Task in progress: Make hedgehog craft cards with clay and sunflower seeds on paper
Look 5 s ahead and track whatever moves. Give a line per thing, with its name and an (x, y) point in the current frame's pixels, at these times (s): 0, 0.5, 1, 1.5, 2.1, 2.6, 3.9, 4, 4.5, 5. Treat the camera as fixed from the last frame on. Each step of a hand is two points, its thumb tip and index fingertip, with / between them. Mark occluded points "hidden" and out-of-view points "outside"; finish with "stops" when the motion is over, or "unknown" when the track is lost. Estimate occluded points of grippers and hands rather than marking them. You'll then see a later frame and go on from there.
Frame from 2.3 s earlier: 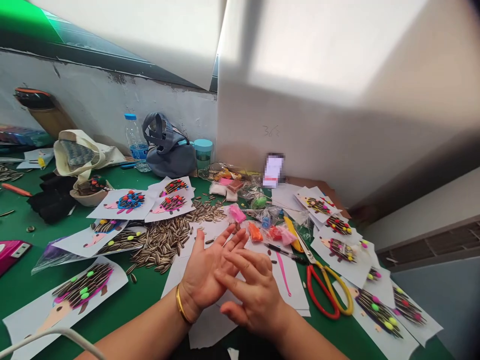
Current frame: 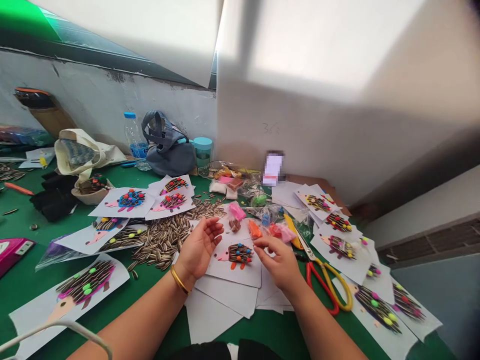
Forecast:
hedgehog card with blue and orange clay dots: (235, 259) (235, 262) (235, 262) (235, 262) (235, 262) (234, 262) (235, 260) (235, 260) (237, 262) (247, 239)
left hand: (206, 217)/(216, 219) (226, 245)/(232, 245) (227, 246)/(234, 248) (227, 246)/(233, 248) (226, 246)/(232, 248) (226, 248)/(236, 247) (215, 242)/(216, 238) (214, 242)/(216, 237) (222, 238)/(221, 238) (206, 213)/(218, 224)
right hand: (257, 247)/(254, 244) (246, 247)/(242, 248) (242, 246)/(237, 247) (243, 246)/(240, 248) (248, 257)/(237, 250) (248, 257)/(237, 249) (263, 250)/(258, 247) (262, 252)/(257, 246) (263, 247)/(259, 249) (273, 230)/(275, 236)

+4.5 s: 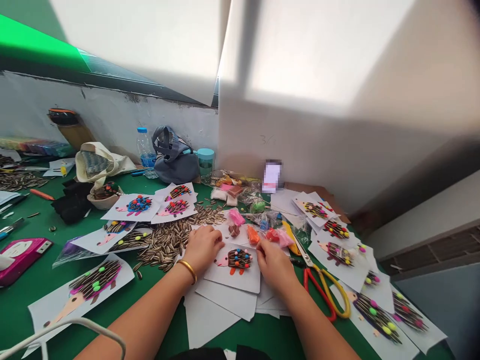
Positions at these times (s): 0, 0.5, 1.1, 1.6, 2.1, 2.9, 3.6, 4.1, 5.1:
hedgehog card with blue and orange clay dots: (235, 265) (244, 243) (237, 232) (198, 214) (163, 206) (128, 236) stops
small white drawing sheet: (229, 297) (229, 297) (229, 297) (229, 297) (229, 297) (229, 297) (237, 289) (238, 282) (241, 272)
left hand: (222, 242)/(221, 243) (207, 217)/(218, 228) (238, 249)/(234, 245) (207, 229)/(205, 225) (175, 217)/(175, 211) (143, 239)/(145, 231) (230, 295)/(239, 264) (228, 264)/(231, 262) (220, 256)/(222, 257)
right hand: (260, 252)/(257, 253) (269, 235)/(272, 241) (267, 236)/(266, 235) (264, 237)/(259, 235) (263, 237)/(258, 235) (262, 238)/(257, 236) (254, 249)/(252, 246) (265, 257)/(262, 258) (270, 250)/(261, 240)

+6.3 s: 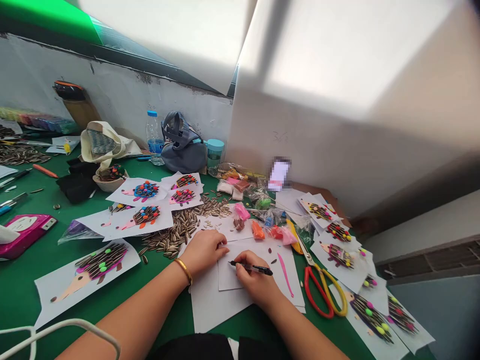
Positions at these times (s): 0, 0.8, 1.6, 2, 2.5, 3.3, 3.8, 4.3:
black pen: (251, 267) (250, 271) (244, 271) (246, 269) (252, 263) (246, 271) (255, 265) (260, 259)
right hand: (239, 265)/(235, 263) (238, 268)/(234, 269) (233, 268)/(229, 268) (236, 266)/(232, 266) (242, 260)/(238, 260) (234, 269)/(230, 268) (244, 264)/(241, 267) (248, 256)/(245, 259)

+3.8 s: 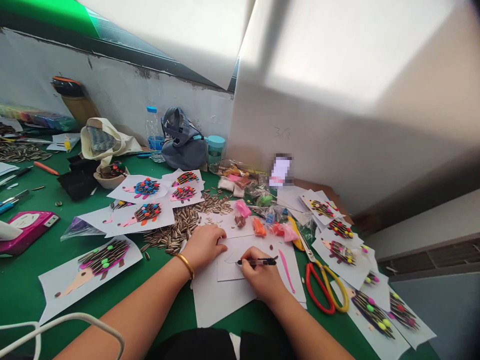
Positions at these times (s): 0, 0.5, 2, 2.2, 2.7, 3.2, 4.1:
right hand: (246, 261)/(243, 263) (249, 252)/(246, 255) (244, 254)/(240, 254) (246, 253)/(242, 253) (247, 254)/(244, 256) (251, 255)/(247, 258) (247, 252)/(242, 250)

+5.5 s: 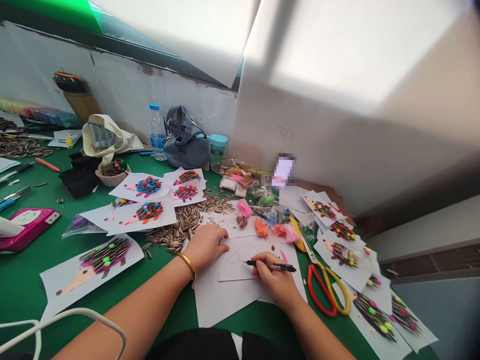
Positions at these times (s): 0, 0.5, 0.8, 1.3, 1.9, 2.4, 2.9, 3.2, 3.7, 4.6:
black pen: (270, 265) (265, 263) (272, 263) (278, 259) (283, 258) (280, 258) (281, 257) (279, 257) (271, 266) (271, 266)
right hand: (257, 260)/(251, 261) (254, 261)/(248, 262) (261, 259)/(256, 263) (268, 256)/(263, 258) (268, 252)/(266, 257) (267, 253)/(265, 258) (268, 253)/(266, 259) (267, 252)/(265, 257) (257, 262)/(254, 266) (257, 263)/(254, 268)

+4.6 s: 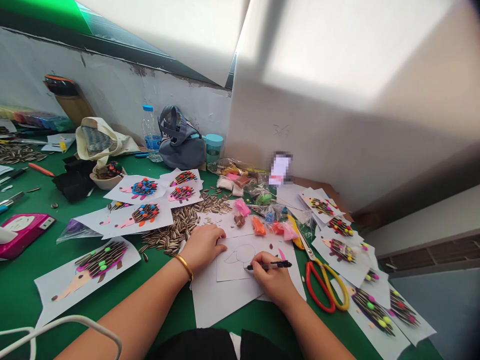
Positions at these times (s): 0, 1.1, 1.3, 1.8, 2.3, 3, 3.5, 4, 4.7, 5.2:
black pen: (269, 265) (270, 263) (270, 264) (275, 260) (274, 261) (275, 261) (276, 260) (277, 261) (261, 263) (258, 263)
right hand: (255, 262)/(253, 268) (257, 259)/(255, 265) (257, 260)/(255, 266) (262, 256)/(261, 264) (261, 257)/(260, 264) (263, 258)/(261, 265) (263, 255)/(261, 261) (262, 255)/(259, 260) (250, 260)/(243, 254) (248, 260)/(241, 256)

